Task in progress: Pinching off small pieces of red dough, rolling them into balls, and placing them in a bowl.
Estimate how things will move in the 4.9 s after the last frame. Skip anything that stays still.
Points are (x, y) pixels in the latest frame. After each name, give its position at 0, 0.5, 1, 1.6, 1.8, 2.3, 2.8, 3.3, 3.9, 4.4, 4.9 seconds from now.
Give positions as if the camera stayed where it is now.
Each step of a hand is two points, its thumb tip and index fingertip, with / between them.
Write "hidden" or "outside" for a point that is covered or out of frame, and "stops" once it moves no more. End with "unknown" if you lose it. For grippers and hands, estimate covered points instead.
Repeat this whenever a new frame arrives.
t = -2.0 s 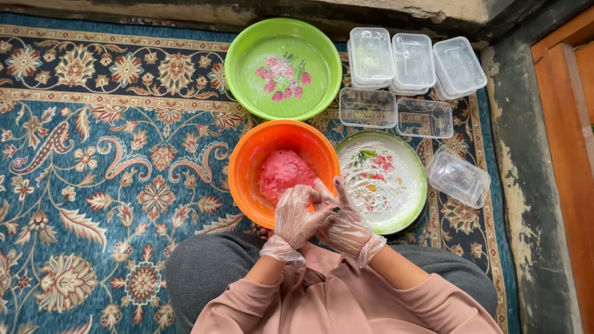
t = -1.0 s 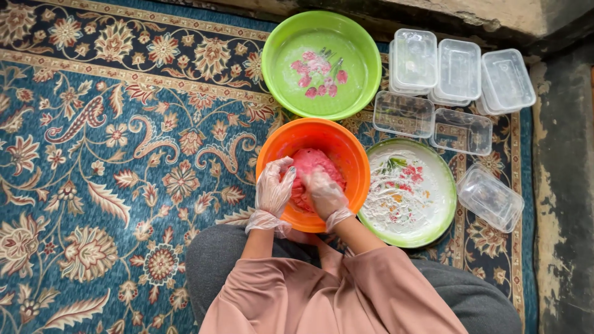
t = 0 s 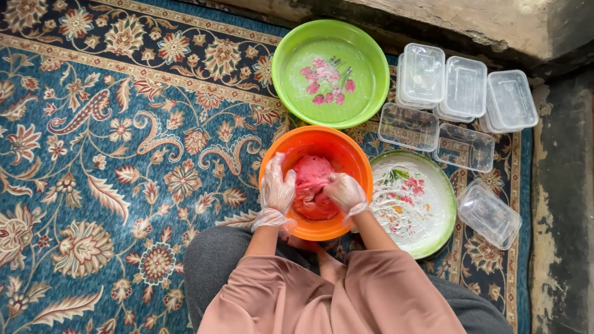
small piece of red dough: hidden hidden hidden (318, 190) (319, 195) (324, 200) (325, 200) (328, 208) (394, 207) (387, 215) (382, 221)
left hand: (292, 172)/(282, 155) (312, 181)/(311, 191) (303, 182)/(336, 201) (315, 184)/(335, 189) (320, 181)/(328, 190) (326, 185)/(326, 187) (324, 185)/(327, 188) (326, 189)/(321, 192) (311, 177)/(326, 197) (371, 208)/(371, 214) (385, 225)/(383, 222)
right hand: (322, 185)/(326, 189) (315, 185)/(320, 184) (308, 185)/(315, 186) (317, 195)/(316, 190) (320, 200)/(317, 195) (322, 194)/(324, 199) (323, 208)/(320, 203) (331, 217)/(331, 209) (402, 215)/(396, 196) (387, 240)/(378, 219) (398, 232)/(407, 208)

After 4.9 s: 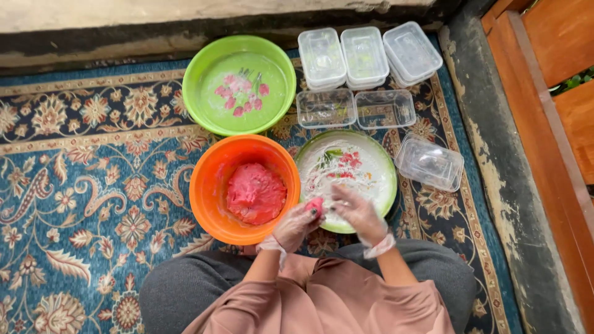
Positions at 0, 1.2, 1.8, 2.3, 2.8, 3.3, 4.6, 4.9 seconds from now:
small piece of red dough: (315, 205) (323, 202) (319, 209) (302, 216) (315, 213) (334, 198) (325, 210) (330, 206)
left hand: (318, 208)/(317, 206) (323, 200)/(325, 203) (316, 212)/(316, 211) (291, 216)/(295, 211) (300, 215)/(301, 214) (322, 197)/(336, 197) (316, 213)/(321, 212) (324, 211)/(328, 207)
right hand: (329, 211)/(333, 186) (323, 205)/(321, 195) (328, 205)/(325, 198) (313, 211)/(311, 205) (339, 202)/(335, 196) (345, 204)/(342, 186) (345, 204)/(344, 196) (345, 199)/(343, 189)

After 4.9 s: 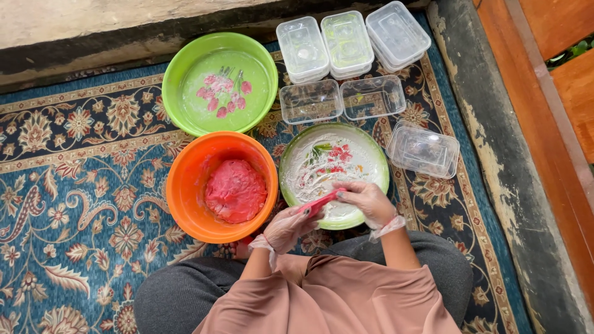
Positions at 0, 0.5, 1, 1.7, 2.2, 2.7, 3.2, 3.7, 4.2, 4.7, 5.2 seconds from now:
small piece of red dough: (320, 202) (303, 197) (309, 200) (316, 201) (316, 195) (297, 205) (305, 200) (320, 201) (318, 194) (303, 195) (309, 204)
left hand: (313, 209)/(318, 204) (317, 194)/(317, 187) (314, 197)/(319, 205) (300, 198)/(304, 201) (305, 203)/(308, 193) (305, 196)/(305, 197) (307, 199)/(309, 200) (300, 200)/(299, 205) (301, 203)/(308, 195) (306, 193)/(303, 195) (323, 206)/(317, 205)
right hand: (335, 195)/(333, 184) (322, 209)/(311, 181) (314, 210)/(308, 194) (331, 199)/(331, 190) (332, 189)/(327, 185) (322, 200)/(312, 189) (311, 206)/(305, 196) (336, 197)/(334, 188) (334, 184)/(330, 181) (325, 195)/(317, 183) (314, 205)/(311, 196)

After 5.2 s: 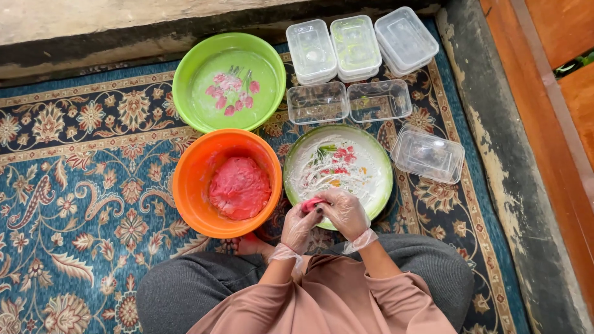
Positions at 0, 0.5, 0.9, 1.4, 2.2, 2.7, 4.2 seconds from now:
small piece of red dough: (312, 204) (322, 206) (325, 202) (305, 196) (319, 208) (318, 198) (323, 210)
left hand: (326, 206)/(319, 205) (309, 206)/(309, 209) (313, 210)/(315, 208) (313, 196)/(313, 197) (304, 209)/(306, 222) (313, 203)/(319, 204) (306, 216)/(311, 214)
right hand: (317, 204)/(314, 196) (339, 202)/(337, 194) (337, 194)/(336, 186) (321, 210)/(317, 183) (336, 203)/(333, 192) (326, 201)/(322, 184) (342, 203)/(338, 194)

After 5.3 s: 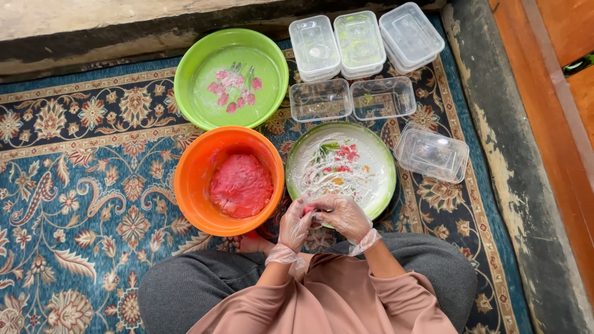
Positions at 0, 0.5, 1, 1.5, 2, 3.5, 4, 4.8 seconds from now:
small piece of red dough: (309, 211) (321, 211) (324, 199) (306, 200) (312, 209) (309, 204) (318, 212) (313, 198)
left hand: (316, 209)/(311, 197) (313, 210)/(314, 207) (311, 204)/(316, 202) (307, 197)/(307, 193) (307, 205)/(315, 209) (312, 204)/(316, 206) (310, 207)/(313, 214) (317, 204)/(324, 198)
right hand: (310, 217)/(304, 202) (330, 207)/(330, 199) (335, 195)/(330, 183) (327, 206)/(314, 187) (314, 214)/(307, 202) (310, 213)/(307, 180) (324, 207)/(318, 198) (325, 212)/(317, 187)

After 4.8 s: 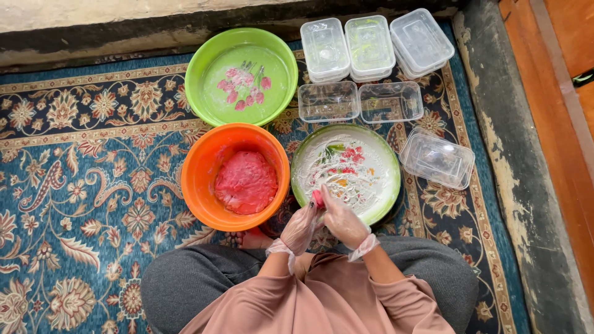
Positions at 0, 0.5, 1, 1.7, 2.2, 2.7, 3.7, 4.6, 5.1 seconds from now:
small piece of red dough: (317, 198) (313, 205) (317, 209) (321, 202) (313, 194) (335, 182) (308, 215) (303, 233) (304, 242)
left hand: (321, 203)/(328, 198) (315, 201)/(321, 204) (311, 204)/(316, 207) (318, 210)/(322, 211) (310, 216)/(314, 198) (287, 200)/(315, 192) (299, 198)/(308, 202) (273, 206)/(315, 203) (260, 204)/(306, 188)
right hand: (328, 213)/(321, 187) (312, 217)/(308, 191) (322, 208)/(321, 201) (328, 204)/(326, 194) (312, 201)/(312, 189) (339, 185)/(334, 175) (320, 212)/(318, 199) (295, 247)/(296, 221) (291, 258)/(293, 230)

